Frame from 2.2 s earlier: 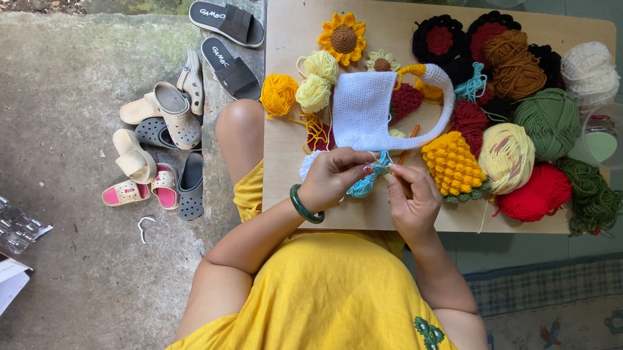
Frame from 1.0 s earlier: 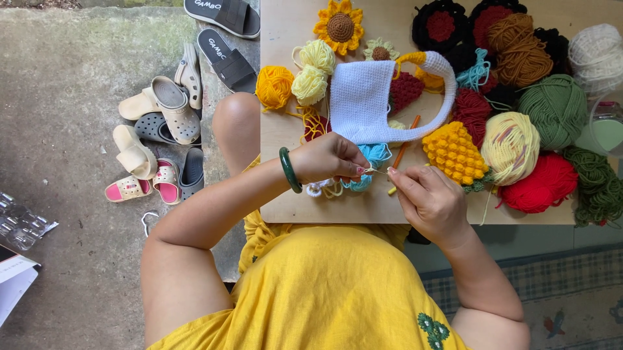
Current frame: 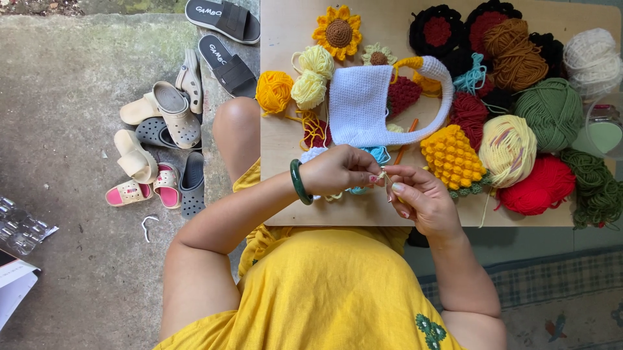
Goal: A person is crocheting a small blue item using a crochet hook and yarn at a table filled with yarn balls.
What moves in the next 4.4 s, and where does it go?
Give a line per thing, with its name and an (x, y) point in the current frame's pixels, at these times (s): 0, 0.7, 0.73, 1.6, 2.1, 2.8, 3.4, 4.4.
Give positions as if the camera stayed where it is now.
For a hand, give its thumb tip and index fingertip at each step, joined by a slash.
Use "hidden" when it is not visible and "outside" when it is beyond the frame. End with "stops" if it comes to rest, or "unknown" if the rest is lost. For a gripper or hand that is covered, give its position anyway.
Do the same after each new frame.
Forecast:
yellow-handled crochet hook: (389, 187) (390, 174) (390, 174) (410, 161) (408, 168) (394, 166) (394, 153) (392, 164)
small pale yellow crochet piece: (382, 176) (378, 171) (378, 174) (402, 161) (398, 167) (393, 151) (383, 151) (384, 161)
left hand: (377, 179)/(383, 181) (371, 167)/(379, 160) (373, 168)/(380, 163) (398, 164)/(411, 143) (390, 161)/(408, 150) (389, 152)/(393, 126) (374, 150)/(383, 121) (379, 158)/(394, 116)
right hand: (395, 185)/(386, 166) (396, 183)/(392, 167) (396, 183)/(391, 167) (410, 175)/(414, 160) (414, 177)/(407, 169) (400, 160)/(401, 153) (402, 165)/(395, 149) (405, 174)/(392, 163)

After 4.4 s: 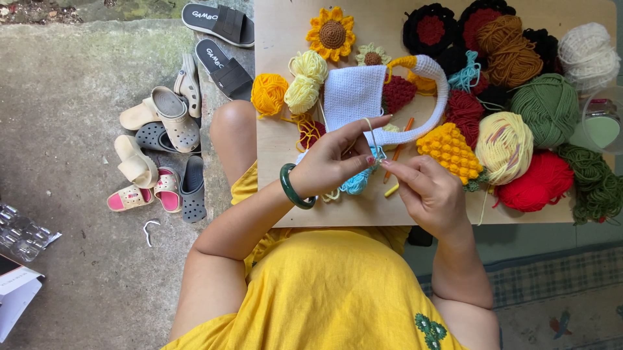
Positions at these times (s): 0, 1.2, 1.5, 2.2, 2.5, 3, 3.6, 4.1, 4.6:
yellow-handled crochet hook: (386, 163) (393, 164) (391, 164) (388, 166) (391, 177) (387, 166) (386, 159) (390, 164) (390, 169)
left hand: (372, 158)/(386, 115) (376, 159)/(387, 112) (376, 161)/(389, 114) (376, 162)/(403, 116) (368, 161)/(407, 135) (368, 161)/(386, 116) (372, 161)/(393, 122) (371, 162)/(391, 123) (368, 160)/(390, 129)
right hand: (399, 173)/(385, 162) (402, 169)/(397, 149) (397, 174)/(390, 154) (394, 176)/(386, 155) (390, 166)/(386, 145) (392, 168)/(399, 153) (393, 172)/(392, 156) (396, 172)/(396, 163) (394, 176)/(391, 167)

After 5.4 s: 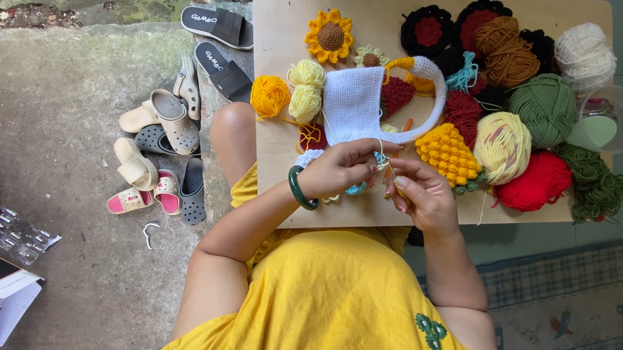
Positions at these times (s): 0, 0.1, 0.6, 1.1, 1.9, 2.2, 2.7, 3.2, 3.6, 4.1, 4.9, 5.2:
yellow-handled crochet hook: (395, 183) (395, 183) (388, 172) (386, 174) (390, 170) (389, 165) (390, 174) (391, 174) (394, 168) (400, 174) (388, 174) (388, 170)
left hand: (371, 170)/(398, 147) (373, 170)/(399, 146) (374, 160)/(384, 150) (382, 161)/(391, 150) (370, 163)/(387, 139) (373, 159)/(389, 140) (383, 168)/(391, 160) (385, 160)/(395, 131) (376, 166)/(384, 136) (371, 171)/(387, 145) (372, 174)/(387, 150) (376, 166)/(387, 149)
right hand: (400, 180)/(392, 162) (397, 180)/(391, 161) (392, 183)/(386, 167) (389, 167)/(385, 159) (396, 177)/(390, 156) (393, 175)/(388, 158) (395, 180)/(389, 163) (395, 169)/(393, 156) (393, 173)/(393, 166) (394, 183)/(389, 176) (394, 184)/(386, 165) (396, 182)/(389, 165)

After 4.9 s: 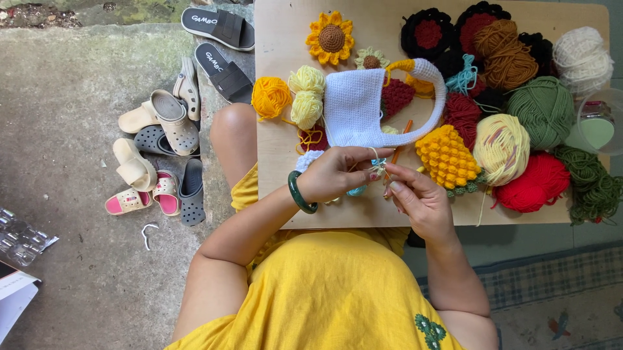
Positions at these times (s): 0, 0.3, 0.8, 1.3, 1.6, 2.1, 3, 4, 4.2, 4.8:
yellow-handled crochet hook: (389, 175) (389, 171) (394, 171) (390, 166) (395, 178) (398, 191) (398, 168) (389, 180) stops
small pale yellow crochet piece: (380, 169) (379, 169) (378, 169) (378, 166) (385, 176) (389, 178) (379, 165) (381, 173) (375, 175) (386, 164)
left hand: (373, 175)/(388, 151) (377, 167)/(389, 150) (374, 166)/(387, 156) (376, 167)/(385, 141) (380, 175)/(399, 151) (379, 171)/(411, 155) (367, 164)/(392, 138) (376, 174)/(398, 155) (370, 168)/(390, 152) (383, 162)/(392, 126)
right hand: (395, 185)/(387, 166) (397, 183)/(390, 166) (392, 182)/(383, 172) (392, 176)/(384, 165) (401, 185)/(394, 171) (399, 180)/(392, 159) (398, 174)/(396, 167) (393, 182)/(387, 165) (391, 186)/(385, 173) (394, 169)/(393, 162)

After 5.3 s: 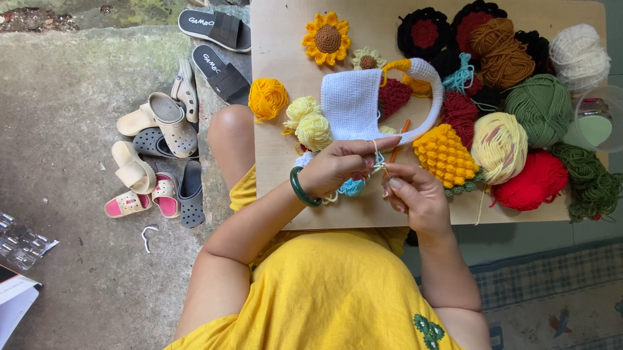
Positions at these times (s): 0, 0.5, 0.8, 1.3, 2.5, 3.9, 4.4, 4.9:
yellow-handled crochet hook: (389, 175) (394, 184) (396, 167) (393, 169) (390, 166) (395, 181) (399, 193) (395, 185)
small pale yellow crochet piece: (378, 167) (392, 169) (386, 168) (373, 164) (383, 159) (389, 166) (386, 170) (385, 171)
small pale yellow yarn skein: (308, 122) (306, 127) (288, 131) (292, 137) stops
left hand: (370, 165)/(394, 139) (380, 164)/(403, 147) (376, 167)/(394, 127) (362, 160)/(385, 132) (379, 163)/(395, 147) (383, 159)/(398, 120) (368, 175)/(368, 171) (376, 171)/(391, 136)
right hand: (393, 182)/(388, 164) (400, 174)/(400, 154) (395, 172)/(401, 158) (393, 175)/(391, 169) (393, 174)/(387, 161) (401, 174)/(405, 150) (402, 181)/(397, 159) (397, 179)/(395, 158)

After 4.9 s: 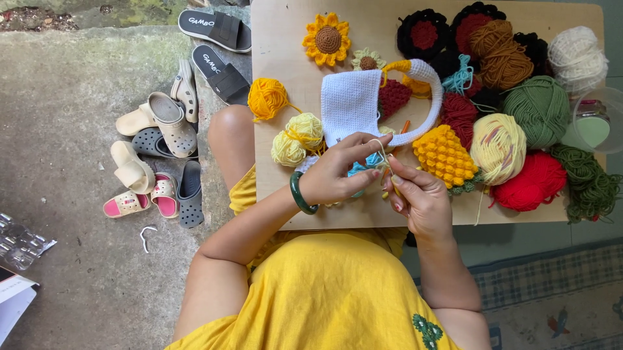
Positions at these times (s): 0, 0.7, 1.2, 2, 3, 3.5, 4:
yellow-handled crochet hook: (395, 185) (392, 182) (391, 179) (390, 170) (387, 167) (389, 167) (393, 172)
small pale yellow crochet piece: (386, 171) (384, 167) (382, 171) (384, 167) (382, 169) (379, 165) (372, 168)
left hand: (376, 171)/(391, 136) (381, 166)/(387, 127) (389, 175)/(388, 125) (383, 169)/(401, 128) (380, 162)/(396, 116) (375, 160)/(392, 114) (367, 160)/(385, 121)
right hand: (396, 179)/(395, 158) (394, 175)/(389, 155) (390, 174)/(390, 151) (389, 176)/(391, 160) (389, 178)/(395, 160) (387, 174)/(388, 166) (386, 183)/(384, 173)

